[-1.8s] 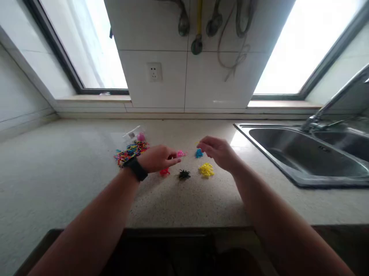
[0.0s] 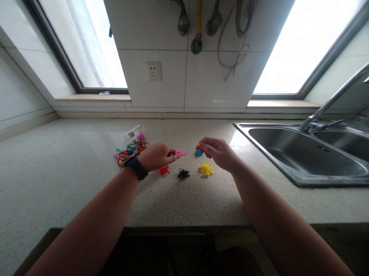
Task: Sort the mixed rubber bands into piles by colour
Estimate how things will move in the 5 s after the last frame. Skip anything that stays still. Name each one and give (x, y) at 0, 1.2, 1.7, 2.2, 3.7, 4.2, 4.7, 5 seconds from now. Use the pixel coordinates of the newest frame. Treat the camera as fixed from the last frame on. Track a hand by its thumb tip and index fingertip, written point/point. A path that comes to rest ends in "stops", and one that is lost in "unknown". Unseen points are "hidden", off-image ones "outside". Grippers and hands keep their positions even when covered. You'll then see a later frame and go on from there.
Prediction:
left hand: (180, 157)/(171, 161) (180, 157)/(171, 161) (180, 157)/(171, 161) (180, 157)/(171, 161) (180, 157)/(172, 161) (171, 138)/(170, 145) (142, 139)/(138, 142) (143, 148)/(144, 149)
right hand: (199, 145)/(197, 150) (200, 145)/(197, 150) (198, 148)/(197, 152) (198, 157)/(200, 161) (203, 154)/(212, 159) (200, 151)/(204, 157) stops

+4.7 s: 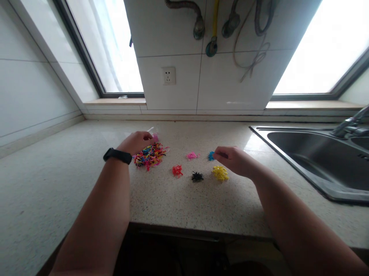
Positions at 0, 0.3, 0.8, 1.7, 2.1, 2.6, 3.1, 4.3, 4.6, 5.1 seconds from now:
yellow rubber band: hidden hidden hidden hidden (175, 143) (198, 150) (202, 151) (203, 153) (204, 152) (206, 150)
red rubber band: hidden hidden hidden hidden (173, 145) (197, 151) (201, 152) (201, 153) (200, 152) (199, 151)
left hand: (157, 140)/(153, 143) (157, 150)/(158, 150) (159, 152)/(158, 153) (162, 146)/(161, 147) (173, 145)/(174, 146) (196, 151)/(196, 151) (201, 155)/(201, 153) (201, 156)/(200, 153) (200, 156)/(198, 152) (198, 153)/(197, 151)
right hand: (213, 156)/(218, 161) (213, 157)/(217, 162) (212, 158)/(217, 163) (212, 158)/(218, 163) (211, 158)/(215, 163) (207, 155)/(208, 157) (205, 156)/(204, 152) (206, 155)/(206, 154) (208, 153)/(209, 152) (211, 151)/(212, 151)

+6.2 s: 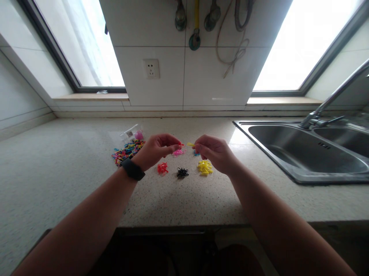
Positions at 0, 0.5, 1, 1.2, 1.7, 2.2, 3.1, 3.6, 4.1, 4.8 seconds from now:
yellow rubber band: (191, 145) (190, 146) (188, 149) (188, 150) (193, 152) (207, 162) hidden hidden hidden hidden
left hand: (181, 148)/(181, 146) (181, 147)/(181, 146) (180, 147)/(180, 145) (180, 147)/(180, 145) (179, 146)/(179, 144) (179, 148)/(179, 145) (182, 150)/(182, 147) (186, 154)/(185, 151) (185, 152)/(186, 149) (176, 140)/(177, 139)
right hand: (194, 147)/(195, 151) (194, 148)/(194, 153) (192, 151)/(194, 153) (192, 152)/(193, 153) (196, 152)/(197, 154) (210, 161)/(209, 161) (195, 154)/(196, 153) (187, 159)/(189, 150) (190, 152)/(191, 152) (195, 147)/(198, 146)

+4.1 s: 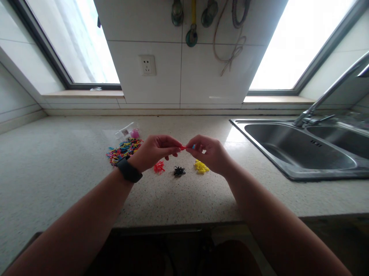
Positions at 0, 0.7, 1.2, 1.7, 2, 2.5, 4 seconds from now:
red rubber band: (182, 148) (177, 138) (160, 159) (160, 163) hidden hidden hidden
red rubber band: (184, 148) (188, 143) (187, 146) (186, 151) (185, 151) (183, 150) (179, 138)
left hand: (181, 151)/(182, 148) (172, 138)/(174, 137) (159, 157)/(160, 157) (160, 162)/(161, 163) (168, 157)/(168, 156) (182, 156)/(181, 153) (176, 141)/(177, 145)
right hand: (187, 151)/(188, 150) (192, 145)/(195, 144) (192, 147)/(194, 146) (189, 151)/(191, 151) (188, 152)/(191, 151) (187, 151)/(189, 150) (191, 148)/(193, 146)

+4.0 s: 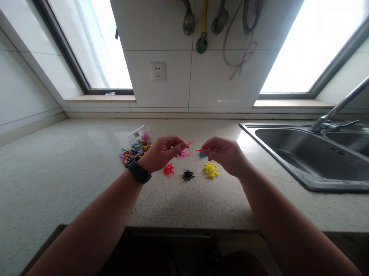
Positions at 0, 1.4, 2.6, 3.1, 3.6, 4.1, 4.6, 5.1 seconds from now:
red rubber band: (190, 143) (183, 138) (168, 164) hidden hidden hidden hidden hidden
red rubber band: (199, 150) (199, 151) (199, 153) (198, 152) (199, 147) (201, 148) (199, 148) (178, 160)
left hand: (186, 146)/(187, 149) (177, 140)/(179, 145) (168, 162)/(164, 166) (166, 160)/(164, 163) (169, 157)/(165, 160) (167, 155)/(162, 158) (163, 150)/(158, 153) (162, 147)/(158, 149)
right hand: (201, 152)/(203, 150) (202, 152)/(203, 150) (201, 153)/(202, 153) (201, 153)/(202, 151) (204, 149)/(203, 148) (204, 150)/(205, 146) (203, 151)/(203, 149) (184, 161)/(181, 161)

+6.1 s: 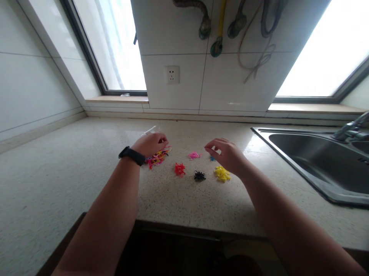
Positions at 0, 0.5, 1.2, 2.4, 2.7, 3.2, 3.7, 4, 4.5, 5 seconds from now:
yellow rubber band: hidden hidden hidden hidden hidden (204, 150) (205, 149) (205, 147) (209, 144) (212, 143)
left hand: (168, 143)/(166, 145) (160, 135)/(159, 138) (160, 150)/(160, 150) (164, 146)/(163, 147) (170, 140)/(169, 140) (205, 149)/(201, 150) (204, 149)/(202, 148) (205, 151)/(203, 148) (203, 151)/(203, 145) (199, 147)/(200, 142)
right hand: (207, 149)/(205, 150) (220, 144)/(218, 146) (218, 147)/(217, 149) (214, 152)/(213, 153) (213, 151)/(212, 153) (203, 154)/(203, 151) (206, 151)/(206, 153) (207, 151)/(208, 153) (211, 148)/(211, 149) (214, 147)/(214, 147)

